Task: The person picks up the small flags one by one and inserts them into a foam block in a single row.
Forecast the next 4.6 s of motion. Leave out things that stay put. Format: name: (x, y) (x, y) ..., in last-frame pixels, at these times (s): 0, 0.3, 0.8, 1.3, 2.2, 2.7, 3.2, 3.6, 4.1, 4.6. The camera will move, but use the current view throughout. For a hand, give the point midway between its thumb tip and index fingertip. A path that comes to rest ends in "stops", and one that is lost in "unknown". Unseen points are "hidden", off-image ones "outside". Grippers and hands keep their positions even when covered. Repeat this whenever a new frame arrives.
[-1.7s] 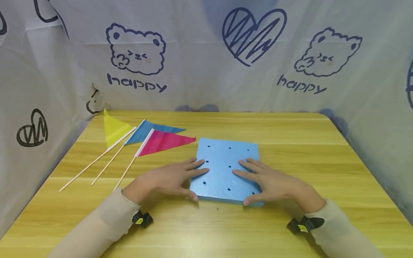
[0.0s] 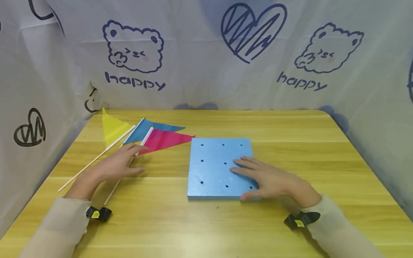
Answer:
pink flag on a stick: (152, 142) (152, 142) (152, 142) (157, 145) (157, 140) (164, 123) (186, 108) (207, 96) (229, 83) (238, 74)
left hand: (150, 158) (142, 159) (134, 163) (137, 162) (135, 158) (143, 149) (168, 135) (189, 126) (211, 116) (226, 110)

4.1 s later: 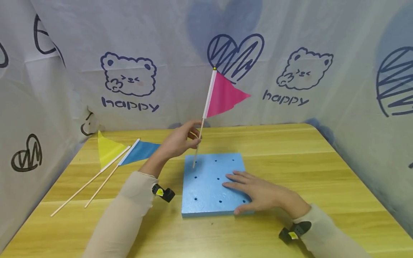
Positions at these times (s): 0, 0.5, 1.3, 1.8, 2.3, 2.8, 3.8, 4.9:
pink flag on a stick: (216, 100) (223, 92) (230, 91) (232, 98) (239, 103) (242, 106) stops
left hand: (202, 132) (215, 125) (228, 126) (229, 131) (232, 137) (233, 141) (229, 139) (192, 142)

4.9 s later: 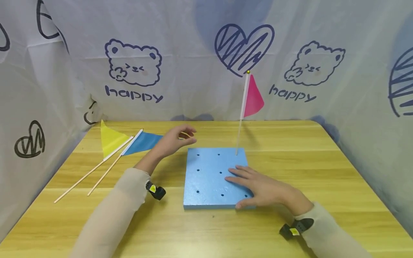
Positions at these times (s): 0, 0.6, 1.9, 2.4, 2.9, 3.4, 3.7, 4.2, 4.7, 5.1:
blue flag on a stick: (139, 143) (139, 143) (139, 143) (139, 143) (140, 143) (141, 143) (143, 144) (147, 144) (141, 130) (141, 122)
left hand: (196, 136) (176, 142) (129, 160) (122, 164) (120, 164) (121, 163) (120, 165) (124, 163) (124, 156) (127, 150)

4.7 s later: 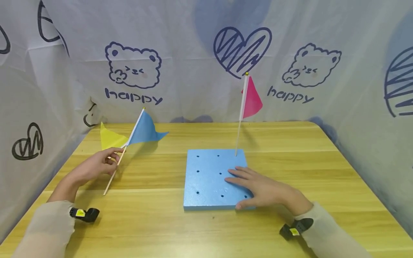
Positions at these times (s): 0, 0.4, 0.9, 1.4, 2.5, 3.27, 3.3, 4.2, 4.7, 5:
blue flag on a stick: (141, 131) (141, 124) (145, 112) (158, 102) (201, 92) (218, 92) (218, 92) (225, 102) stops
left hand: (124, 157) (127, 152) (138, 144) (155, 135) (196, 127) (214, 125) (215, 125) (218, 133) stops

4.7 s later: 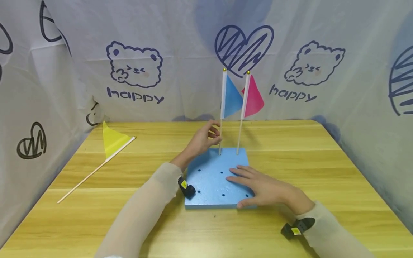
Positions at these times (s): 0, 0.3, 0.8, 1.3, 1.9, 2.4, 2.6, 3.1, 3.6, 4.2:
left hand: (219, 133) (218, 131) (209, 130) (192, 132) (170, 141) (148, 147) (140, 150) (119, 155) (108, 161) (106, 167)

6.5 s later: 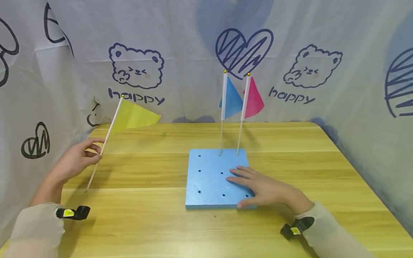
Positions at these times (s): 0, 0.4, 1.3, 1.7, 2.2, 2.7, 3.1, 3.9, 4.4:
yellow flag on a stick: (124, 119) (128, 110) (163, 97) (179, 94) (191, 89) (197, 90) (198, 92) (205, 100) (206, 99)
left hand: (109, 147) (121, 141) (157, 130) (174, 126) (189, 121) (196, 122) (197, 122) (200, 132) (200, 133)

